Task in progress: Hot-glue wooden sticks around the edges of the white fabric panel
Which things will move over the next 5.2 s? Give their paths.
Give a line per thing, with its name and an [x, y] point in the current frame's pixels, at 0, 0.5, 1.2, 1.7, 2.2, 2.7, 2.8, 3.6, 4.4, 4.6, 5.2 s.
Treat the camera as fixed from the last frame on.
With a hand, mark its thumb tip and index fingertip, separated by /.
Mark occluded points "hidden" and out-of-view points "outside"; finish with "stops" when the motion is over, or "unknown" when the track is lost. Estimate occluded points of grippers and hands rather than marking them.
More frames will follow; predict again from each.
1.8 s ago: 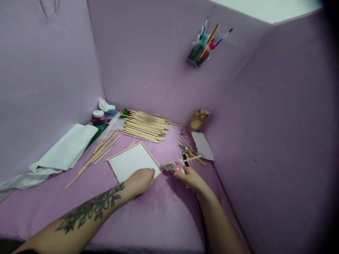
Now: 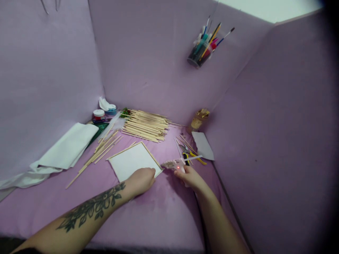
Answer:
pink hot glue gun: [174, 165] [172, 166] [174, 165] [172, 165] [170, 165] [169, 165] [171, 164] [170, 163] [169, 162] [166, 164] [165, 163]
right hand: [173, 172]/[178, 175] [172, 172]/[176, 175] [172, 171]/[175, 174] [171, 171]/[174, 174] [170, 171]/[173, 174] [169, 171]/[172, 175] [169, 170]/[172, 173] [168, 169]/[170, 173] [166, 166]/[167, 168] [164, 168]/[164, 167] [163, 168]/[162, 166]

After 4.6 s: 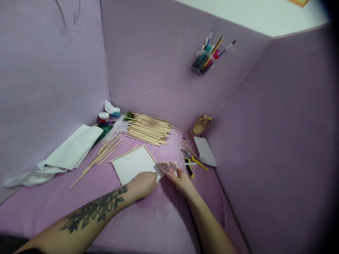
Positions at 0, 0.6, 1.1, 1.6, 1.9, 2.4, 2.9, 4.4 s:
right hand: [166, 172]/[166, 171] [165, 172]/[164, 170] [165, 171]/[164, 170] [167, 174]/[166, 173] [168, 174]/[167, 173] [168, 173]/[168, 174] [169, 173]/[168, 173] [170, 176]/[172, 178]

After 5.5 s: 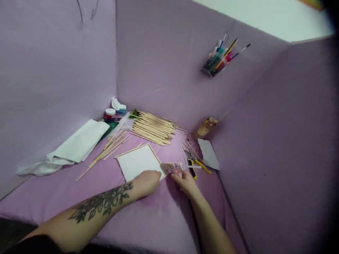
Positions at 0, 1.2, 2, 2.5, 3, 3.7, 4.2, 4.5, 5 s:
right hand: [172, 174]/[172, 175] [172, 175]/[173, 176] [174, 177]/[176, 180] [170, 174]/[171, 175] [171, 172]/[171, 173] stops

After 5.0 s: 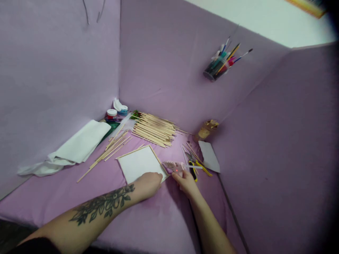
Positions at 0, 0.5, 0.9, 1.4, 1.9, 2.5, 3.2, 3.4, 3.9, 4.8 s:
right hand: [171, 173]/[171, 173] [170, 172]/[169, 171] [170, 172]/[169, 172] [169, 172]/[168, 172] [169, 171]/[169, 173] [168, 172]/[167, 171] [170, 173]/[169, 172] [170, 174]/[171, 175] [173, 178]/[174, 180] [170, 171]/[171, 174]

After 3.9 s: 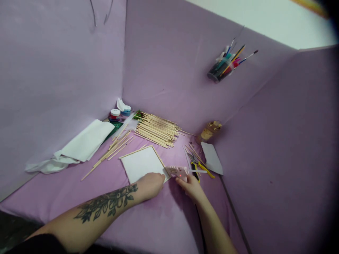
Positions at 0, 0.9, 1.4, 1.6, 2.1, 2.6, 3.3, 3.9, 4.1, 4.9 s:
pink hot glue gun: [176, 172] [175, 167] [175, 165] [172, 167] [173, 166] [174, 166] [176, 166] [173, 167] [174, 167] [177, 166]
right hand: [175, 178]/[177, 180] [172, 171]/[173, 174] [172, 170]/[170, 169] [171, 171]/[170, 170] [172, 171]/[171, 169] [173, 171]/[172, 171] [173, 171]/[173, 173] [172, 172]/[171, 172] [172, 172]/[171, 171] [175, 173]/[175, 174]

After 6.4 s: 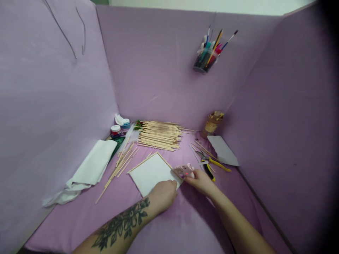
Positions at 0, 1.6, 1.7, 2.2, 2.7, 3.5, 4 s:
right hand: [184, 177]/[183, 176] [181, 174]/[183, 175] [182, 173]/[183, 175] [182, 175]/[183, 176] [183, 176]/[186, 178] [183, 175]/[186, 178] [189, 179]/[194, 181]

